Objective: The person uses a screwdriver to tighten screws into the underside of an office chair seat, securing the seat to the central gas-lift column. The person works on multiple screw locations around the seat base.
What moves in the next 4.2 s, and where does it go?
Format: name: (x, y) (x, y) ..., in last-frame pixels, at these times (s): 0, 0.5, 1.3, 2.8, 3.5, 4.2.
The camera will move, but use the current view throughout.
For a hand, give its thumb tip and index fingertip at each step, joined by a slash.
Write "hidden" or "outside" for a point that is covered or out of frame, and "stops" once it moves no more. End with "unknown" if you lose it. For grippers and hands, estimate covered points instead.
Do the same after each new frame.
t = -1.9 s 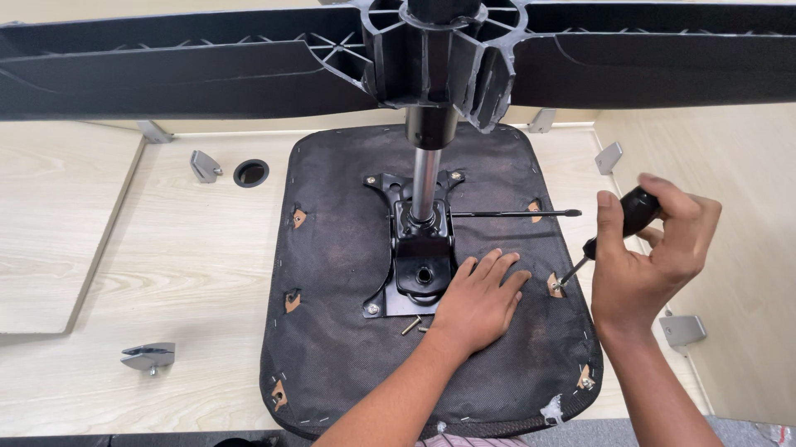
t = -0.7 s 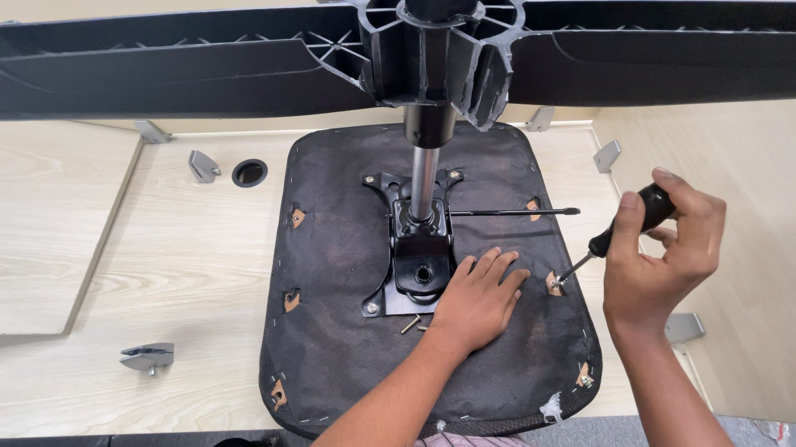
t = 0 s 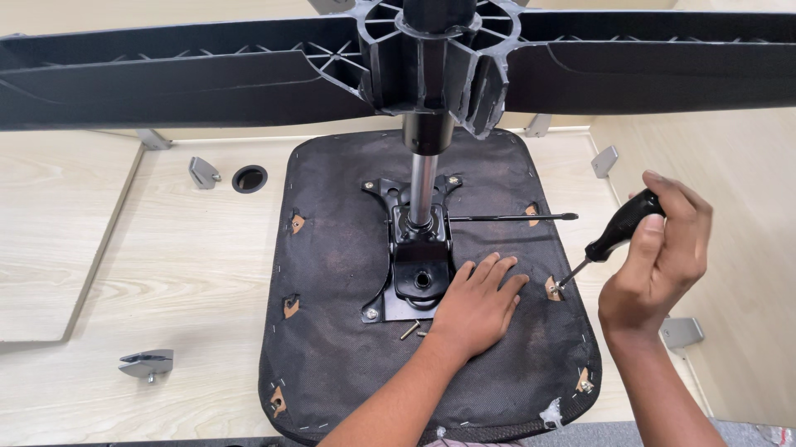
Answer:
right hand: (646, 208)/(642, 181) (647, 219)/(651, 178) (634, 210)/(643, 188) (636, 207)/(649, 183) (635, 202)/(657, 192) (650, 211)/(641, 180)

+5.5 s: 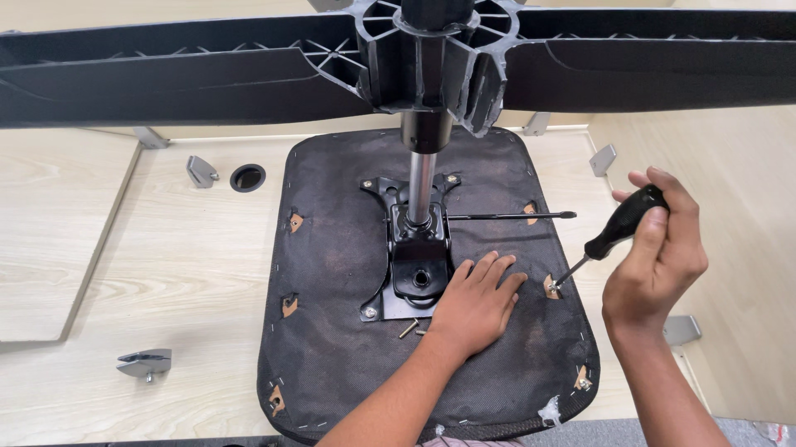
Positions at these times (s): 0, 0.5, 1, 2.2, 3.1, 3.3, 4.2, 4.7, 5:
right hand: (652, 203)/(649, 172) (631, 197)/(641, 180) (619, 204)/(636, 188) (645, 214)/(643, 188) (634, 209)/(641, 194) (654, 218)/(644, 189) (630, 203)/(647, 192) (628, 199)/(643, 187) (623, 202)/(640, 189)

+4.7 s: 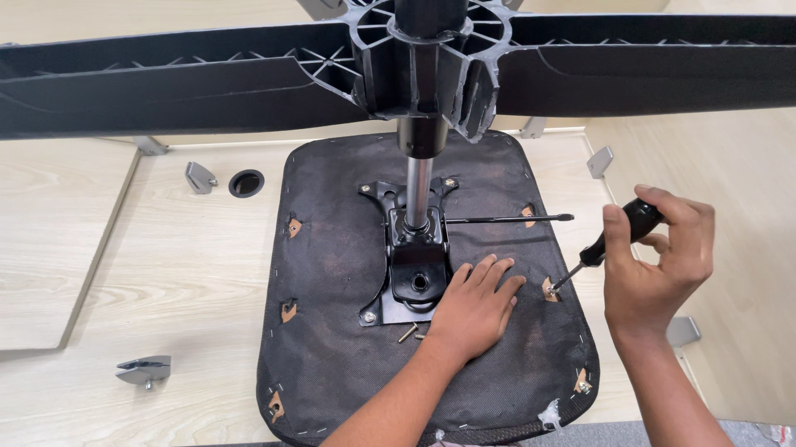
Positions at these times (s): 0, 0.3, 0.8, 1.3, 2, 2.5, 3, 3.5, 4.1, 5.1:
right hand: (625, 204)/(640, 192) (619, 208)/(636, 195) (621, 209)/(633, 203) (613, 208)/(629, 191) (643, 223)/(645, 193) (644, 216)/(642, 187) (638, 211)/(643, 186) (631, 208)/(635, 189) (615, 210)/(640, 198) (629, 211)/(646, 191)

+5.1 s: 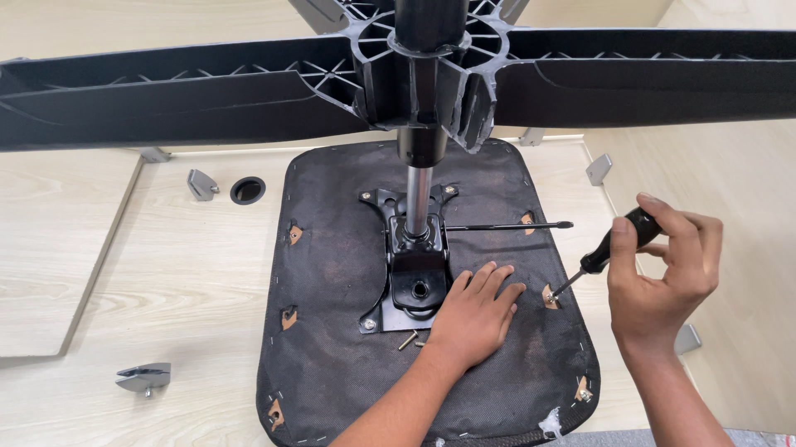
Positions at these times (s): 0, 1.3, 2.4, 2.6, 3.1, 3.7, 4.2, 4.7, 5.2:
right hand: (626, 217)/(642, 196) (650, 232)/(648, 202) (619, 215)/(635, 201) (631, 228)/(639, 196) (612, 219)/(635, 202) (631, 222)/(626, 202) (634, 224)/(641, 200) (634, 223)/(627, 193) (626, 211)/(628, 186)

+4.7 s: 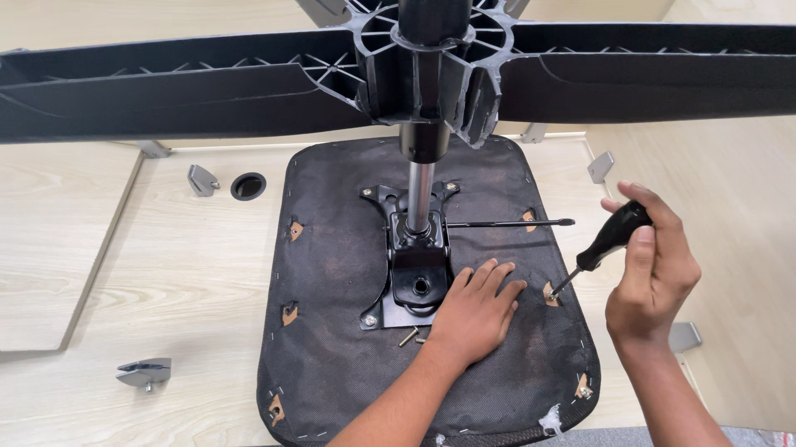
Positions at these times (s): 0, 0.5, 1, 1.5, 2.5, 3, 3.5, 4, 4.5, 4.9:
black-handled screwdriver: (606, 241) (603, 237) (596, 238) (605, 251) (606, 253) (616, 258) (606, 246) (605, 256) (605, 245) (600, 243)
right hand: (637, 220)/(630, 191) (629, 208)/(631, 183) (617, 210)/(628, 191) (643, 234)/(636, 202) (619, 231)/(645, 204) (642, 227)/(664, 206) (622, 224)/(642, 193) (613, 218)/(652, 210) (632, 225)/(639, 186) (601, 221)/(624, 193)

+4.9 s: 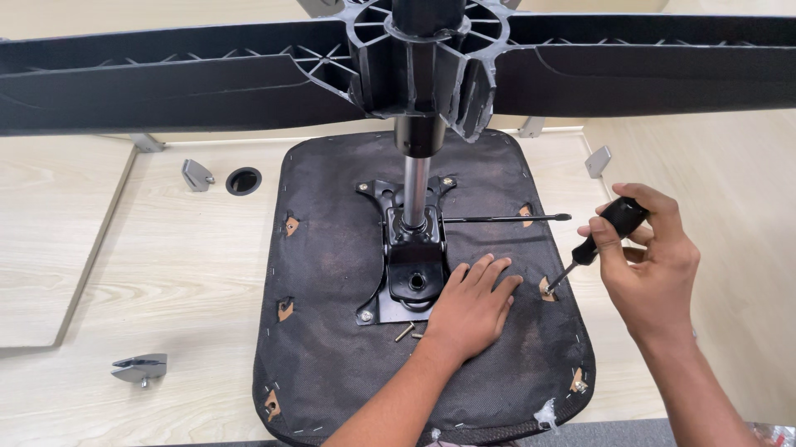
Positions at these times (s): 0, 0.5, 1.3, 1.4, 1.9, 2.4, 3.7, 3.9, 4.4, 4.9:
black-handled screwdriver: (596, 241) (613, 241) (601, 245) (593, 247) (604, 257) (605, 249) (601, 249) (618, 256) (597, 252) (594, 250)
right hand: (597, 219)/(621, 190) (645, 227)/(655, 185) (607, 223)/(634, 186) (595, 222)/(625, 191) (627, 221)/(656, 203) (616, 222)/(644, 199) (612, 216)/(646, 201) (624, 221)/(679, 216) (605, 220)/(647, 205) (607, 212)/(642, 206)

